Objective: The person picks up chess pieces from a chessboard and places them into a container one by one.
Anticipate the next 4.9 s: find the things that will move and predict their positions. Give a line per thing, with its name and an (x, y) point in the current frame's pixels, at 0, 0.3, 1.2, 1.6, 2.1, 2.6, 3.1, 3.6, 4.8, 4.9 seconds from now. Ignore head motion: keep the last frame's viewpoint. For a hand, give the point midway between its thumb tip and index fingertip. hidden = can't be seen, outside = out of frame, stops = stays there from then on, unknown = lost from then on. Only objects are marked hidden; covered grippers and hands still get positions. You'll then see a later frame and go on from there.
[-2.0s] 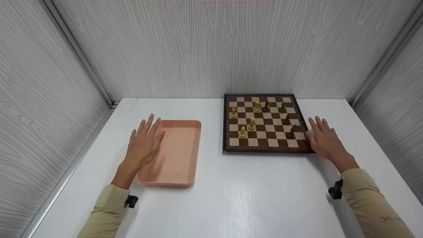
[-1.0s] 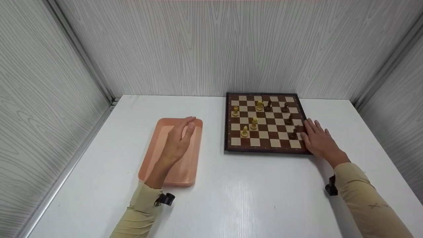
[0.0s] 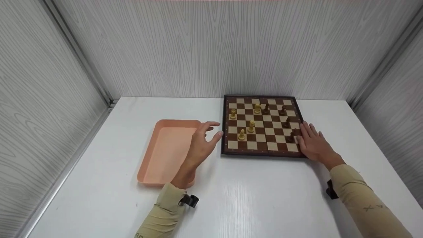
brown and cream chessboard: (264, 124) (263, 127) (260, 134) hidden hidden hidden (258, 140) stops
gold chess bishop: (242, 136) (241, 138) (237, 146) (236, 151) (234, 157) (234, 155) (234, 155) (234, 155) (208, 128) (206, 126)
tall gold chess piece: (251, 128) (250, 130) (247, 137) (247, 139) (246, 142) stops
gold chess rook: (233, 114) (232, 117) (228, 123) (227, 125) (226, 127) stops
gold chess knight: (257, 109) (256, 111) (254, 117) (253, 119) (252, 121) stops
left hand: (218, 125) (223, 122) (226, 127) (228, 132) (233, 145) (233, 149) (234, 150) (233, 150) (207, 123) (205, 122)

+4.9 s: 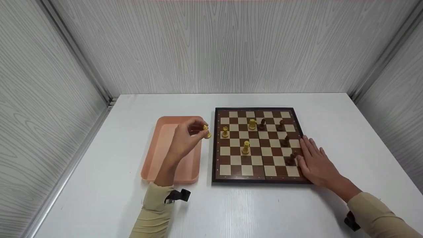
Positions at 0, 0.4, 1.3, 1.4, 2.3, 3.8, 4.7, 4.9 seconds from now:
gold chess bishop: (207, 132) (198, 130) (186, 142) (198, 149) stops
left hand: (205, 126) (196, 123) (182, 125) (182, 125) (188, 126) (219, 135) (240, 138) (243, 140)

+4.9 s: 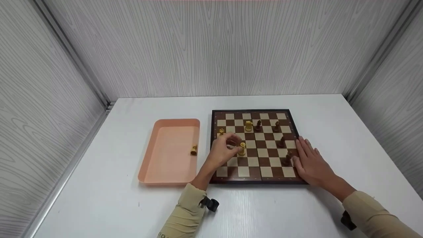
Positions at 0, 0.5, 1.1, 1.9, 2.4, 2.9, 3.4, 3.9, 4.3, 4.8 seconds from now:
tall gold chess piece: (242, 149) (243, 149) (243, 149) (239, 142) (232, 138) (220, 132) (207, 129) (194, 127) (187, 129) (182, 131)
left hand: (239, 141) (241, 142) (241, 143) (238, 136) (230, 131) (218, 126) (205, 122) (192, 121) (185, 123) (180, 126)

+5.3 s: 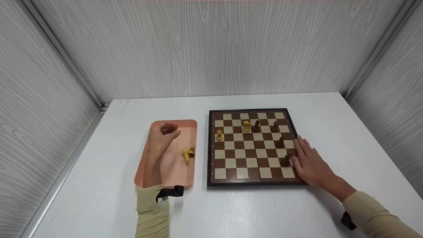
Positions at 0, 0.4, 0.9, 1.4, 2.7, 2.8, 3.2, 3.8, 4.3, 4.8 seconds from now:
gold chess rook: (219, 135) (219, 135) (219, 135) (219, 135) (218, 135) (218, 135) (218, 135) (218, 135) (219, 130) (214, 127)
left hand: (176, 126) (183, 125) (195, 125) (206, 127) (216, 128) (216, 129) (217, 130) (216, 130) (216, 125) (212, 122)

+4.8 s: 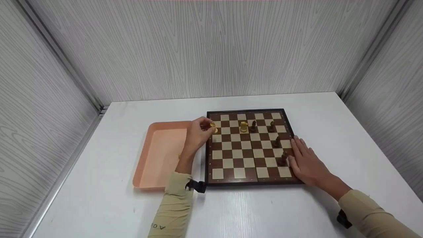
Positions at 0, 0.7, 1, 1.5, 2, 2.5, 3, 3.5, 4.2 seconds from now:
gold chess rook: (213, 128) (202, 128) (194, 128) (180, 130) (172, 133) (170, 136) hidden hidden (173, 130)
left hand: (211, 123) (200, 123) (193, 123) (179, 125) (170, 128) (166, 129) (178, 127) (195, 125) (219, 123)

